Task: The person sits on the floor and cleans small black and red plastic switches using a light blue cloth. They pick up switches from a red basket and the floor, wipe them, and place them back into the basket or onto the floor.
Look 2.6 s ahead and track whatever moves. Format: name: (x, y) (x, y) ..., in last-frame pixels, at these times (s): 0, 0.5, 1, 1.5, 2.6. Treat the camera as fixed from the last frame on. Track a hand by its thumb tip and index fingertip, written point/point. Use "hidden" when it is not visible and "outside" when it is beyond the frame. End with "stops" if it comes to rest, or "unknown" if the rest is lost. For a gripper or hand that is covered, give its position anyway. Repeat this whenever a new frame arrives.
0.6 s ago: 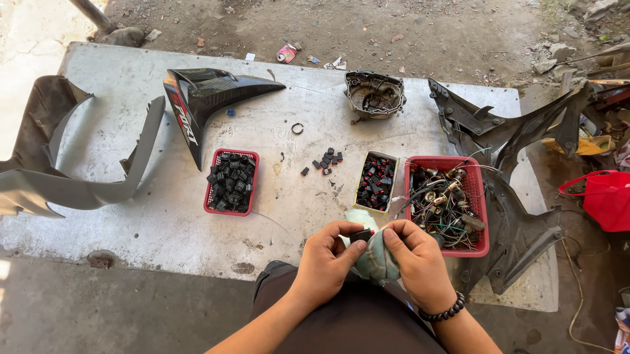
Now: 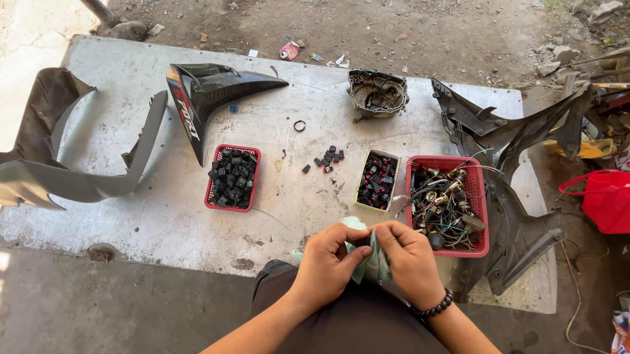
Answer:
small black and red switch: (360, 240) (361, 235) (364, 239) (364, 239) (339, 208)
light blue cloth: (370, 257) (371, 255) (367, 260) (367, 260) (345, 242)
left hand: (365, 252)/(370, 241) (361, 248)/(360, 233) (363, 252)/(364, 239) (364, 252)/(365, 238) (333, 210)/(338, 206)
right hand: (380, 232)/(368, 235) (387, 235)/(386, 227) (379, 250)/(367, 232) (380, 249)/(367, 235) (350, 219)/(346, 215)

